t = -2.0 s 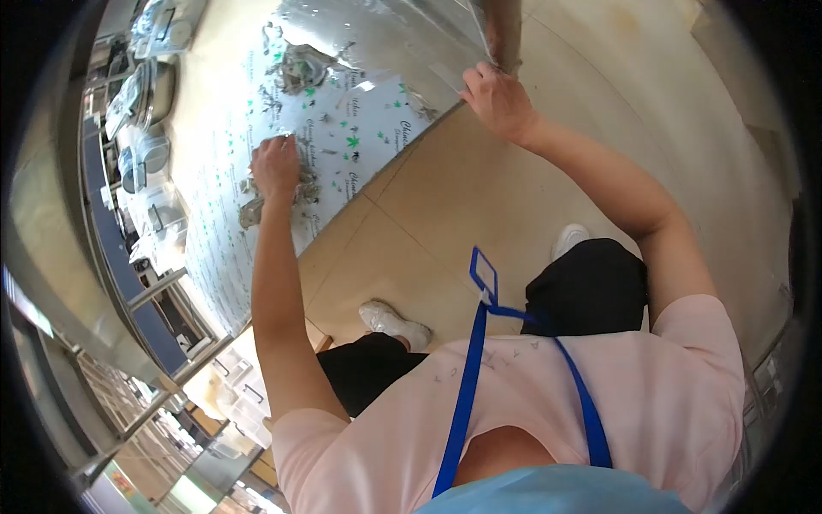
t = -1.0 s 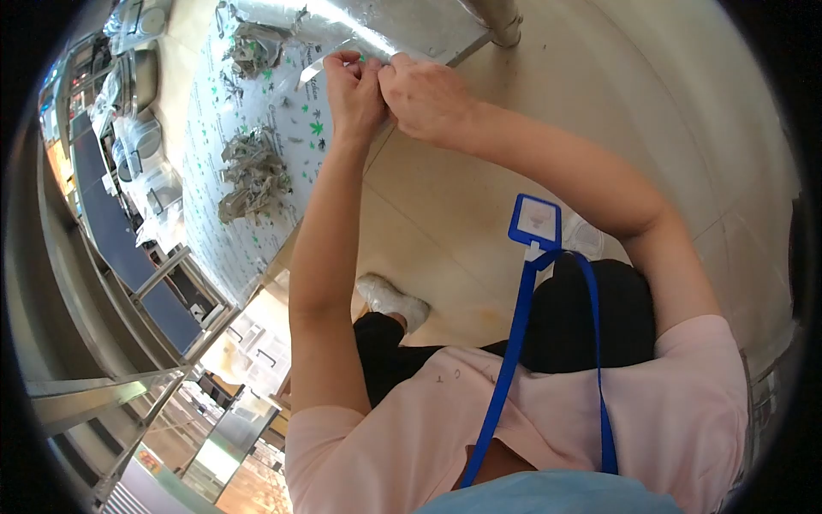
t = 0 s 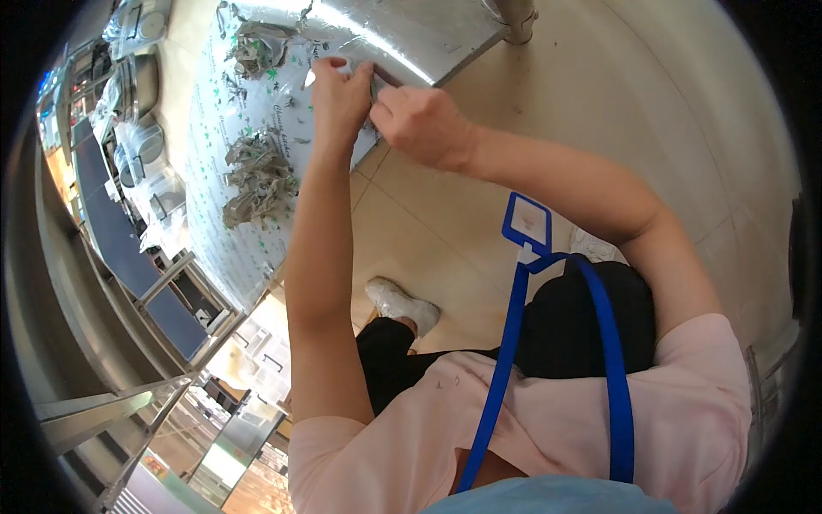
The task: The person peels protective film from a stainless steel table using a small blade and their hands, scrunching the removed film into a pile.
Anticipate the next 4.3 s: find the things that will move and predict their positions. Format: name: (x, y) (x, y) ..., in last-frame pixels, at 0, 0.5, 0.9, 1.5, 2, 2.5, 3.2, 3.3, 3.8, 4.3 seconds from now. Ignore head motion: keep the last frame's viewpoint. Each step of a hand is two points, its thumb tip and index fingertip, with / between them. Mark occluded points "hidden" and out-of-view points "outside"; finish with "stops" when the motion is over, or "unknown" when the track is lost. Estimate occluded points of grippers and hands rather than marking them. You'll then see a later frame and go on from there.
strip of printed protective film: (365, 90) (362, 111) (353, 137) (353, 127) (350, 143) (349, 181) (367, 157) (359, 158) (334, 171) (326, 175)
left hand: (365, 56)/(339, 61) (352, 92)/(337, 92) (339, 125)/(326, 128) (338, 85)/(315, 85) (330, 115)/(315, 115) (329, 166)/(319, 164) (349, 124)/(323, 122) (347, 128)/(324, 124) (316, 120)/(300, 129) (310, 103)/(293, 103)
right hand: (390, 116)/(390, 114) (387, 122)/(391, 120) (377, 157)/(379, 151) (373, 130)/(366, 120) (372, 150)/(371, 141) (369, 199)/(360, 180) (371, 142)/(362, 126) (365, 151)/(362, 141) (357, 173)/(360, 167) (340, 143)/(339, 138)

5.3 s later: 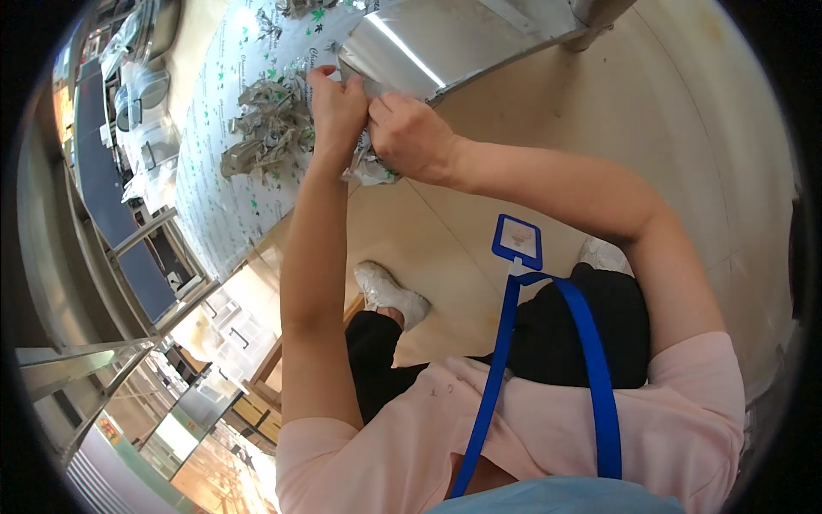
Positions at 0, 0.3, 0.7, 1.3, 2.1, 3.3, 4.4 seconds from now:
strip of printed protective film: (366, 152) (363, 162) (365, 155) (384, 156) (306, 165) (276, 218) (219, 185)
left hand: (357, 76)/(332, 71) (349, 93)/(326, 86) (352, 99)/(319, 88) (369, 97)/(332, 71) (321, 126)/(314, 94) (276, 191)/(268, 164) (195, 207)/(210, 194)
right hand: (383, 134)/(380, 125) (377, 152)/(372, 136) (379, 182)/(364, 159) (374, 109)/(381, 140) (321, 144)/(322, 164) (277, 212)/(282, 234) (262, 67)/(282, 37)

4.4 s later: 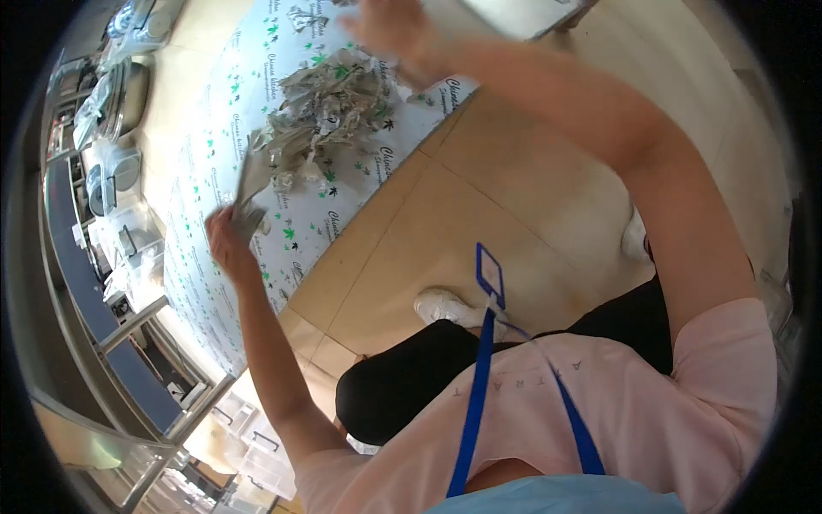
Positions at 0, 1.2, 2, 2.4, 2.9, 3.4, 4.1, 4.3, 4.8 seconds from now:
strip of printed protective film: (254, 190) (250, 149) hidden hidden hidden hidden hidden hidden hidden
left hand: (219, 220)/(238, 207) (227, 120)/(234, 125) outside outside outside outside (379, 9)/outside (363, 15)/outside unknown
right hand: (332, 29)/(351, 6) outside outside outside outside (452, 0)/(453, 1) (427, 2)/(431, 2) (409, 3)/(410, 4) unknown

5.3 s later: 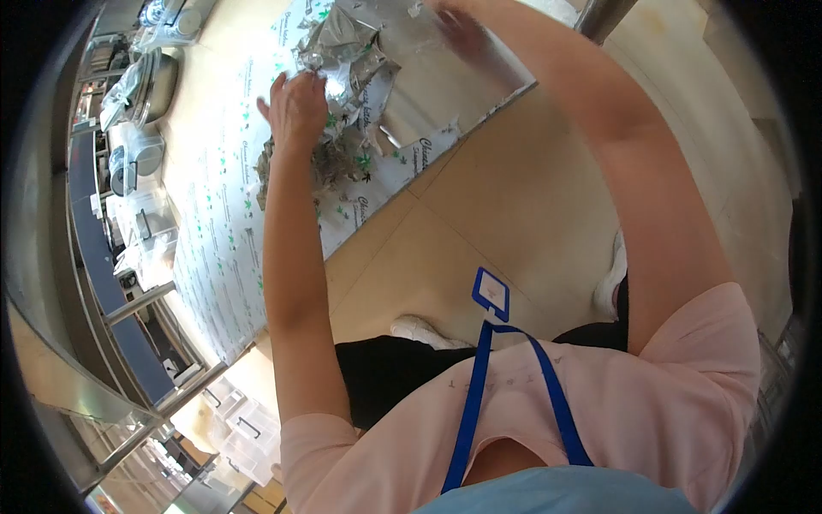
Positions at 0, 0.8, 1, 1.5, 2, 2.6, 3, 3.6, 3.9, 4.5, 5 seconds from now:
left hand: (320, 81)/(310, 77) (391, 26)/(348, 24) (362, 30)/(344, 19) (370, 25)/(337, 20) (342, 41)/(318, 36) (339, 48)/(310, 33) (365, 60)/(313, 46) (343, 73)/(318, 49) (336, 78)/(319, 56) (343, 54)/(326, 32) (363, 66)/(327, 43)
right hand: (412, 7)/(417, 2) (382, 63)/(388, 58) (377, 66)/(376, 67) (363, 80)/(367, 79) (359, 78)/(363, 77) (341, 90)/(347, 86) (364, 98)/(368, 87) (340, 99)/(343, 95) (335, 110)/(340, 106) (348, 111)/(351, 107) (360, 116)/(362, 110)

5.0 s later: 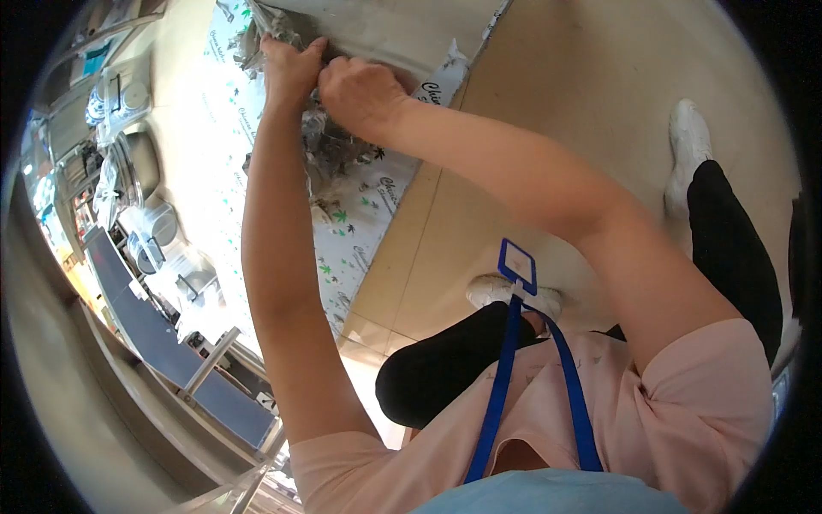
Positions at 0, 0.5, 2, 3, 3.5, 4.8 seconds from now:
crumpled sheet of protective film: (272, 31) (290, 37) stops
left hand: (314, 40)/(263, 37) (265, 61)/(220, 57) unknown
right hand: (337, 93)/(337, 85) (448, 51)/(468, 38) unknown

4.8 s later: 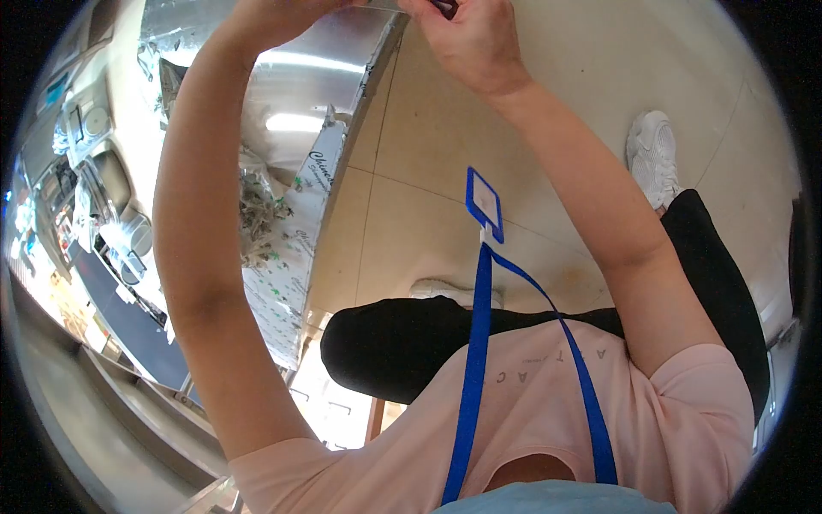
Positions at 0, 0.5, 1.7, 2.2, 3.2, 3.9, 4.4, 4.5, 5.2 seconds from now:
small metal blade: (381, 5) (372, 18) (363, 46) (348, 89) (276, 80) (272, 111) hidden hidden hidden
crumpled sheet of protective film: (171, 87) (171, 87) (171, 87) (171, 87) (171, 87) (171, 87) (171, 87) (198, 141) (164, 182)
left hand: outside (339, 10)/outside (330, 41)/(314, 19) (319, 82)/(303, 61) (262, 102)/(240, 95) (342, 121)/(319, 101) (335, 129)/(314, 113) (336, 127)/(324, 111) (236, 154)/(226, 141)
right hand: outside (402, 9)/(419, 8) (386, 29)/(402, 29) (374, 76)/(387, 74) (370, 33)/(388, 58) (399, 39)/(399, 66) (219, 109)/(231, 103) (220, 104)/(231, 98) (319, 90)/(331, 83)

